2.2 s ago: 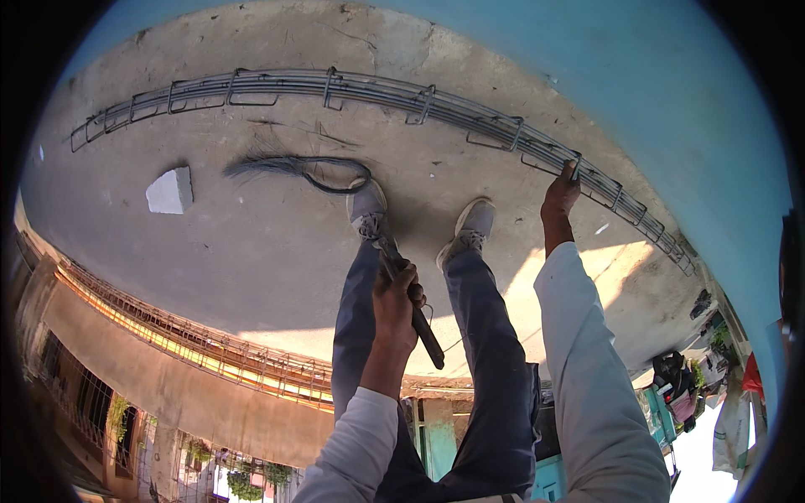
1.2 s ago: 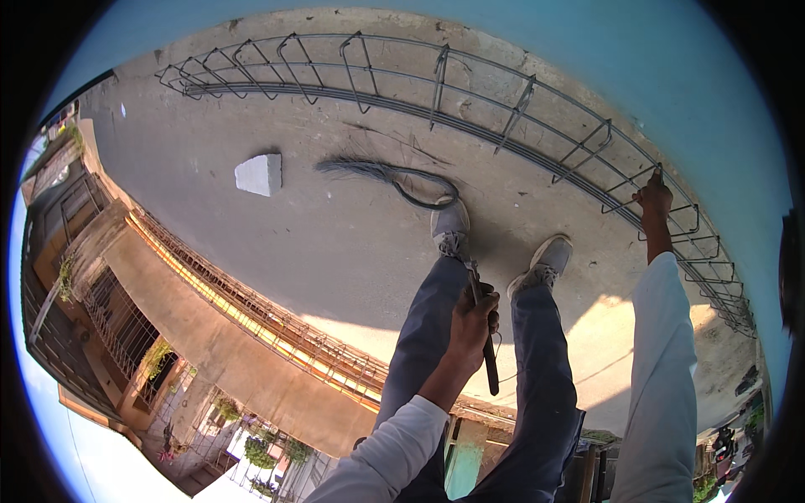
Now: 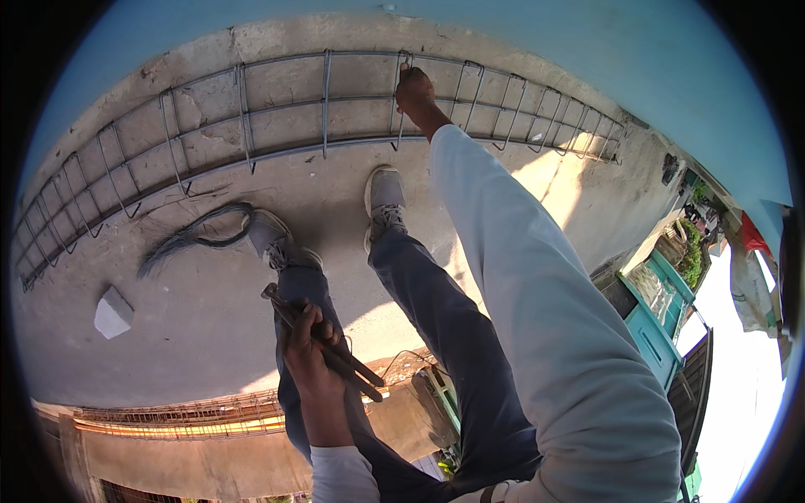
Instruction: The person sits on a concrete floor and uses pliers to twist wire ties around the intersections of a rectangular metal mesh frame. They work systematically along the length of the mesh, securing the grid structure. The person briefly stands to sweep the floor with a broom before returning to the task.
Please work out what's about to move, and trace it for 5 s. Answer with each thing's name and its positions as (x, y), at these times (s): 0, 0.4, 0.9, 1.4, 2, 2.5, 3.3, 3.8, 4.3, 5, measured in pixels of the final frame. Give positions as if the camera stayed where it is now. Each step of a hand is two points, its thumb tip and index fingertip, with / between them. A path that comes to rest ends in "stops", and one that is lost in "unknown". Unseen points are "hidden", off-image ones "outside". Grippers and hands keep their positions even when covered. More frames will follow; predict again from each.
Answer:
long metal pincer pliers: (320, 338) (316, 330) (292, 367) (288, 365) (292, 434) outside outside (592, 377) (648, 294) (664, 253)
looped bundle of tie wire: (195, 234) (195, 234) (195, 234) (192, 253) (498, 301) (587, 333) (428, 390) (513, 360) (503, 355) (566, 333)
short thin piece of wire: (400, 357) (342, 336) (322, 360) (320, 368) (370, 411) hidden hidden hidden hidden hidden
left hand: (308, 310)/(304, 305) (306, 300)/(302, 301) (274, 341)/(273, 342) (268, 343)/(269, 346) (278, 415)/(278, 416) outside (420, 472)/(435, 483) (627, 345)/(622, 366) (667, 272)/(663, 280) (673, 245)/(671, 243)
right hand: (394, 82)/(397, 80) (352, 177)/(352, 190) (258, 258)/(238, 238) (239, 262)/(236, 250) (502, 334)/(497, 331) (564, 349)/(563, 353) (428, 420)/(433, 418) (513, 378)/(502, 378) (497, 381)/(497, 378) (569, 353)/(566, 354)

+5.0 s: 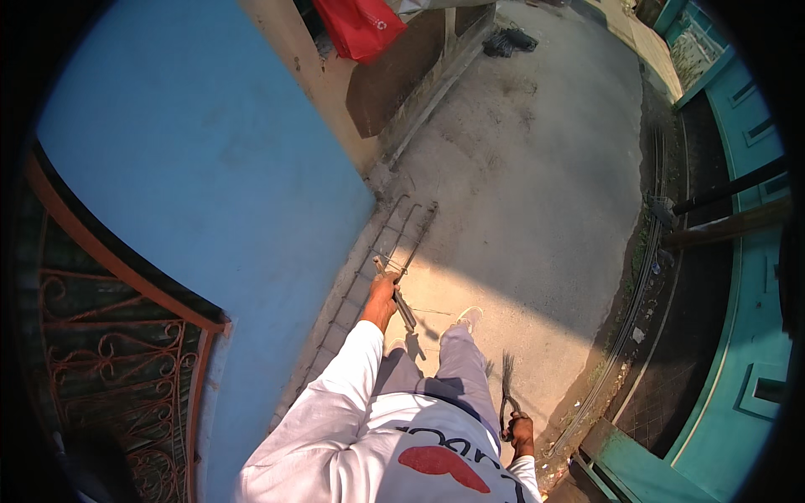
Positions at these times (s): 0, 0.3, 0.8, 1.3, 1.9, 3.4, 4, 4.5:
long metal pincer pliers: (396, 294) (382, 266) (425, 206) (489, 116) (474, 149) (538, 4) (530, 20) (538, 15)
looped bundle of tie wire: (507, 395) (548, 330) (568, 294) (606, 214) (609, 118) (549, 3) (558, 14) (546, 10)
left hand: (392, 273)/(391, 276) (368, 242)/(372, 247) (418, 182)/(417, 187) (499, 107)/(492, 108) (484, 153)/(472, 157) (543, 2)/(541, 4) (514, 11)/(517, 14) (527, 7)/(527, 14)
right hand: (514, 413)/(510, 416) (554, 347)/(552, 352) (579, 308)/(575, 310) (614, 229)/(611, 231) (617, 124)/(617, 129) (558, 2)/(555, 3) (566, 13)/(564, 16) (555, 14)/(553, 16)

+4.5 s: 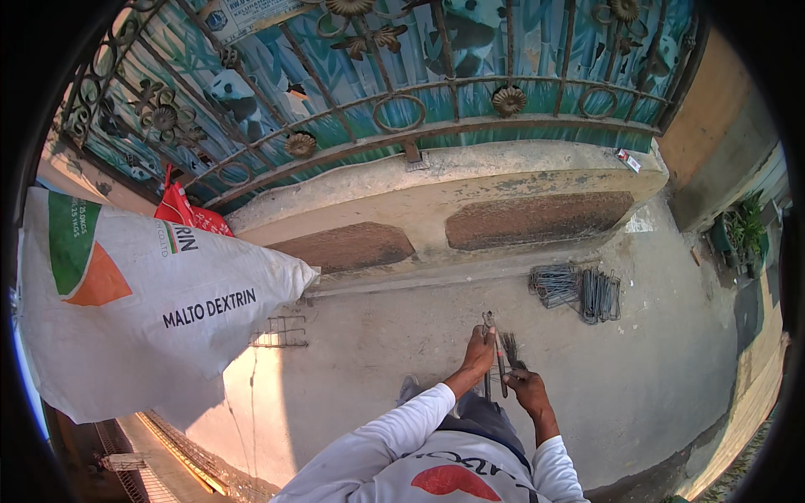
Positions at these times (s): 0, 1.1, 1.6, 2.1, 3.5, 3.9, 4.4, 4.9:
long metal pincer pliers: (493, 350) (307, 208) (231, 151) (231, 120) (259, 141) stops
looped bundle of tie wire: (514, 358) (457, 289) (457, 266) (449, 266) (447, 260) (389, 223) (346, 187) (347, 190)
left hand: (492, 327)/(488, 331) (290, 211)/(291, 212) (222, 154)/(221, 155) (227, 119)/(225, 123) (277, 171)/(278, 172) (288, 227)/(288, 227) (325, 220)/(323, 213) (361, 207)/(360, 204)
right hand: (503, 380)/(506, 377) (487, 286)/(488, 290) (482, 261)/(482, 268) (471, 257)/(472, 264) (476, 259)/(479, 257) (458, 209)/(455, 207) (407, 163)/(407, 165) (402, 170)/(406, 164)

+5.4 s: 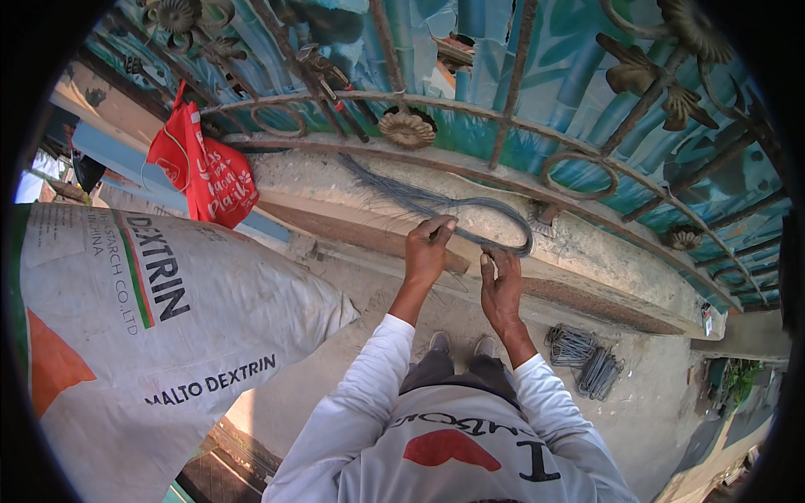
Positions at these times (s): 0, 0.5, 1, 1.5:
short thin piece of wire: (450, 216) (424, 286) (378, 329) hidden
left hand: (453, 224)/(453, 220) (416, 246)/(420, 242) (360, 307)/(362, 311) (437, 351)/(434, 345)
right hand: (485, 258)/(487, 245) (449, 320)/(438, 319) (526, 393)/(525, 394) (505, 463)/(503, 464)

